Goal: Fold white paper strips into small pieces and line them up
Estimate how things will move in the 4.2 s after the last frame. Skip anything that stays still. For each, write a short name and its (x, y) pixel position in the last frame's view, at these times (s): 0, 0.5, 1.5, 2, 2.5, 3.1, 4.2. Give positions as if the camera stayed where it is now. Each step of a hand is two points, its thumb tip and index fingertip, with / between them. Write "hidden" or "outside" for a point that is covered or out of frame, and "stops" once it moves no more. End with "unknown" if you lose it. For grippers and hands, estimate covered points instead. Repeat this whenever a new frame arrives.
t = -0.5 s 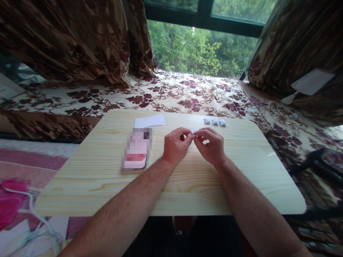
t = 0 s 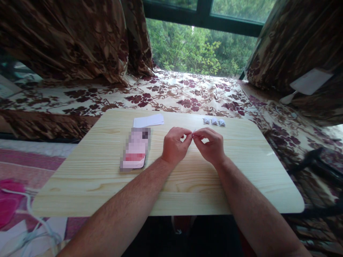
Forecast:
left hand: (191, 135)/(192, 136) (192, 135)/(193, 137) (192, 135)/(192, 135) (192, 134)/(192, 134) (192, 135)/(193, 135) (192, 132)/(191, 132) (191, 131)/(188, 130)

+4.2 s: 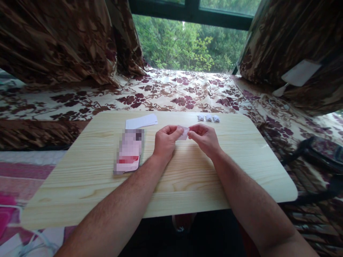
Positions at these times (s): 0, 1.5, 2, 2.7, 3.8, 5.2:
left hand: (184, 129)/(181, 129) (187, 130)/(183, 127) (187, 130)/(183, 127) (190, 132)/(185, 129) (185, 130)/(183, 134) (191, 138)/(187, 139)

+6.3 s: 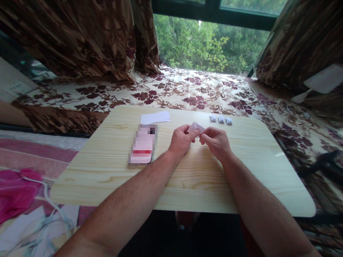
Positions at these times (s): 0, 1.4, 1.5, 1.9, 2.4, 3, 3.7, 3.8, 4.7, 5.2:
folded white paper strip: (196, 129) (196, 134) (196, 134) (196, 135) (195, 136) (197, 137) (200, 132) stops
right hand: (200, 136)/(201, 139) (202, 134)/(203, 137) (202, 134)/(203, 137) (201, 133)/(203, 138) (200, 134)/(202, 138) (200, 132)/(202, 138) (202, 131)/(203, 136) (203, 130)/(205, 135) (201, 131)/(201, 133) (204, 131)/(201, 127)

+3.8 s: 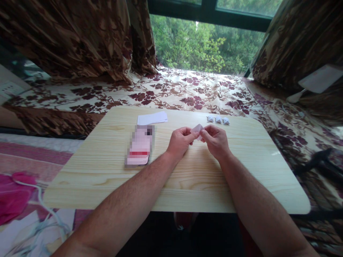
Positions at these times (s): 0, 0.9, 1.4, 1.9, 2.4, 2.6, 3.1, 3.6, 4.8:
folded white paper strip: (198, 131) (196, 132) (196, 134) (191, 134) (191, 136) (191, 136) (194, 138) (196, 139) (198, 140)
left hand: (200, 132)/(196, 137) (196, 128)/(194, 131) (196, 129)/(195, 129) (192, 126)/(193, 127) (195, 128)/(194, 129) (195, 128)/(193, 129) (197, 134)/(196, 130) (199, 135)/(197, 131) (203, 134)/(197, 134)
right hand: (200, 130)/(202, 135) (198, 132)/(198, 133) (201, 132)/(198, 127) (199, 136)/(194, 133) (197, 135)/(194, 134) (197, 135)/(195, 136) (198, 134)/(197, 134) stops

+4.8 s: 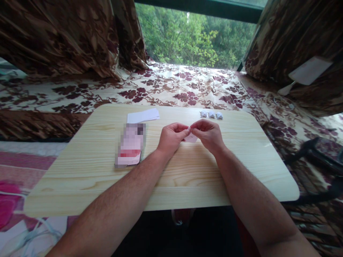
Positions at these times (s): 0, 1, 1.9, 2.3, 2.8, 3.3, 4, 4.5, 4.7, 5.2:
left hand: (195, 130)/(189, 130) (193, 129)/(188, 131) (189, 126)/(187, 129) stops

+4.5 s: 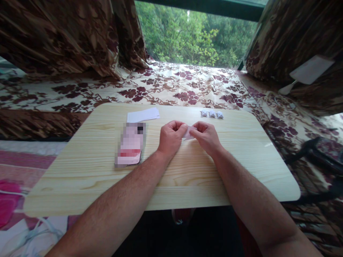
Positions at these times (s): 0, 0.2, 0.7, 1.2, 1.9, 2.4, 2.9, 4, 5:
folded white paper strip: (188, 133) (188, 133) (188, 134) (188, 134) (188, 135) (189, 135) (191, 137) (192, 132) (186, 122)
right hand: (190, 131)/(193, 133) (190, 131)/(193, 133) (189, 131)/(192, 133) (189, 132)/(192, 133) (190, 130)/(192, 133) (190, 130)/(193, 132) (193, 130)/(192, 132) (190, 132)/(194, 134) (197, 123)/(200, 124)

